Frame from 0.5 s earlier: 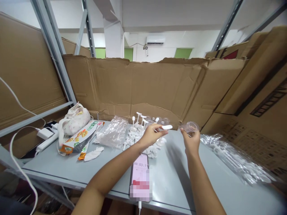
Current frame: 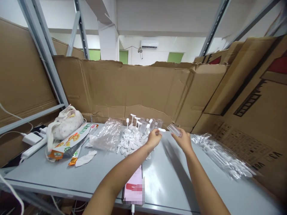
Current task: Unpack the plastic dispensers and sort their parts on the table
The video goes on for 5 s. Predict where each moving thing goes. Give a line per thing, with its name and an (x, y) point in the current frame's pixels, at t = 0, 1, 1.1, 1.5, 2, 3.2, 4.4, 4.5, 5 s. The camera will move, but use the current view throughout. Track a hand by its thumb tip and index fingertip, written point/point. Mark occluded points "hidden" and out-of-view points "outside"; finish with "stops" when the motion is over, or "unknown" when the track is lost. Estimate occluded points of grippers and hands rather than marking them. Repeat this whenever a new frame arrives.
clear dispenser barrel: (174, 130) (167, 126) (167, 126) (163, 126) (163, 126) hidden hidden hidden hidden
clear plastic bag: (217, 152) (217, 152) (217, 152) (215, 150) (212, 151) (134, 127) (146, 128) (146, 128) (148, 130)
clear dispenser barrel: hidden hidden hidden hidden (214, 153) (136, 130) (154, 136) stops
white plunger with cap: hidden hidden hidden hidden hidden (149, 129) (141, 130) (141, 130) (143, 131)
left hand: (163, 134)/(161, 131) (139, 143)/(140, 140) (138, 143)/(140, 140) (136, 141)/(137, 138) (135, 140)/(136, 138) (126, 132)/(127, 132) (128, 137)/(134, 133) (128, 138)/(135, 134) (130, 138)/(135, 134)
right hand: (172, 133)/(177, 129) (163, 130)/(170, 122) (164, 130)/(171, 122) (211, 143)/(222, 143) (220, 145)/(219, 141) (150, 132)/(157, 118) (164, 132)/(161, 130) (164, 132)/(161, 129) (167, 131)/(164, 129)

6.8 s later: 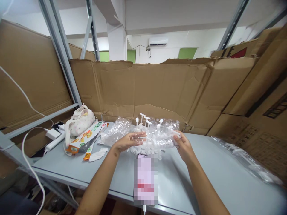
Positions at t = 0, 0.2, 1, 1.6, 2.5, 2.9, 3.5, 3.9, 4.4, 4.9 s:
clear plastic bag: (159, 136) (160, 136) (161, 134) (164, 128) (179, 125) (151, 174) (147, 158) (148, 152) (148, 147) (157, 127)
clear dispenser barrel: (162, 142) (161, 143) (141, 137) (135, 141) (109, 142) stops
white plunger with cap: hidden hidden (156, 136) (150, 136) (123, 146) (112, 149) stops
left hand: (141, 144)/(145, 134) (143, 148)/(148, 137) (129, 139)/(130, 133) (124, 143)/(125, 138) (115, 154)/(119, 146) (142, 136)/(145, 133) (141, 129)/(140, 132) (139, 129)/(137, 132) (141, 134)/(139, 137) (142, 135)/(143, 138)
right hand: (174, 135)/(172, 132) (174, 135)/(171, 132) (185, 129)/(183, 126) (182, 122)/(182, 119) (201, 122)/(197, 120) (161, 145)/(157, 146) (160, 135)/(160, 141) (162, 135)/(164, 142) (160, 138)/(161, 141) (164, 138)/(162, 137)

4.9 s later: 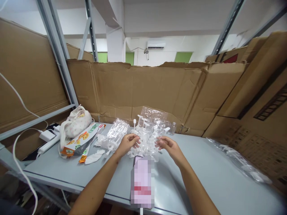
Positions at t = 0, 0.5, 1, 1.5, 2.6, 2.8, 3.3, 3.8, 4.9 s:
clear plastic bag: (154, 128) (160, 123) (153, 121) (151, 120) (121, 128) (114, 136) stops
clear dispenser barrel: (105, 142) (105, 142) (105, 142) (105, 142) (99, 123) (99, 124) (115, 127) (144, 132) (151, 138)
white plunger with cap: (109, 151) (109, 151) (109, 151) (109, 151) (97, 142) (97, 143) (113, 150) (167, 124) (165, 133)
small white nozzle tip: hidden hidden hidden hidden (100, 114) (99, 115) (114, 117) hidden (141, 141)
left hand: (140, 137)/(140, 140) (143, 146)/(143, 136) (141, 138)/(141, 137) (136, 134)/(139, 136) (103, 124)/(101, 123) (101, 125)/(102, 125) (114, 125)/(119, 128) (140, 135)/(139, 128) (146, 142)/(143, 142)
right hand: (161, 140)/(159, 139) (165, 137)/(162, 137) (152, 142)/(152, 140) (154, 140)/(150, 140) (130, 139)/(135, 129) (121, 138)/(125, 129) (127, 139)/(123, 129) (147, 134)/(151, 124) (158, 135)/(160, 134)

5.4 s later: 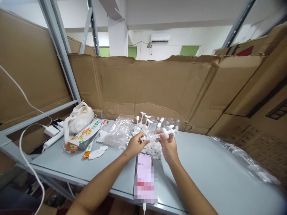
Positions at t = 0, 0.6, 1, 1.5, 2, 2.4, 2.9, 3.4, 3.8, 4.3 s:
clear dispenser barrel: (155, 136) (156, 136) (155, 136) (156, 136) (165, 133) (163, 135) (151, 139) (155, 148) (149, 142) (149, 142)
white plunger with cap: (170, 131) (170, 132) (170, 132) (170, 130) (180, 131) (174, 127) (162, 136) (166, 143) (163, 133) (166, 135)
left hand: (150, 141)/(147, 139) (148, 142)/(147, 139) (148, 139)/(145, 135) (144, 135)/(140, 145) (142, 137)/(141, 134) (141, 132)/(143, 127) (148, 145)/(151, 133) (159, 156)/(156, 146) (154, 148)/(150, 139) (151, 149)/(149, 138)
right hand: (161, 134)/(163, 131) (162, 134)/(163, 131) (162, 134)/(163, 132) (162, 135)/(163, 129) (170, 132)/(172, 126) (169, 133)/(168, 127) (165, 135)/(160, 130) (170, 134)/(165, 142) (173, 132)/(163, 135) (167, 130)/(165, 131)

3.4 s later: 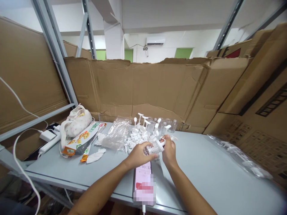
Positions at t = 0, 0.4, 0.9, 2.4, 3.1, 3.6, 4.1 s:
clear dispenser barrel: (152, 149) (146, 143) (145, 143) (144, 140) (203, 117) (190, 124) (182, 129)
white plunger with cap: (163, 143) (160, 134) (163, 136) (172, 136) stops
left hand: (157, 157)/(154, 147) (152, 149)/(148, 140) (150, 150)/(147, 140) (145, 144)/(143, 135) (145, 143)/(145, 137) (142, 140)/(143, 139) (141, 140)/(143, 139)
right hand: (167, 135)/(162, 143) (170, 132)/(160, 135) (164, 130)/(163, 132) (176, 127)/(177, 124) (192, 123)/(201, 119) unknown

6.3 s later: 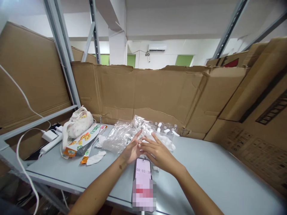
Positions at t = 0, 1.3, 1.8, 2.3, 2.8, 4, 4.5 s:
bagged plastic dispenser: (148, 133) (150, 138) (150, 134) (167, 146) (165, 142) (171, 138) (175, 137)
left hand: (137, 138)/(142, 131) (130, 132)/(134, 132) (133, 133)/(137, 132) (143, 142)/(139, 136) (147, 152)/(144, 147) (142, 143)/(139, 140) (142, 143)/(140, 143)
right hand: (146, 152)/(138, 152) (156, 149)/(158, 151) (147, 151)/(148, 139) (158, 146)/(153, 140) (164, 144)/(157, 141) (169, 142)/(172, 132) (174, 139)/(176, 133)

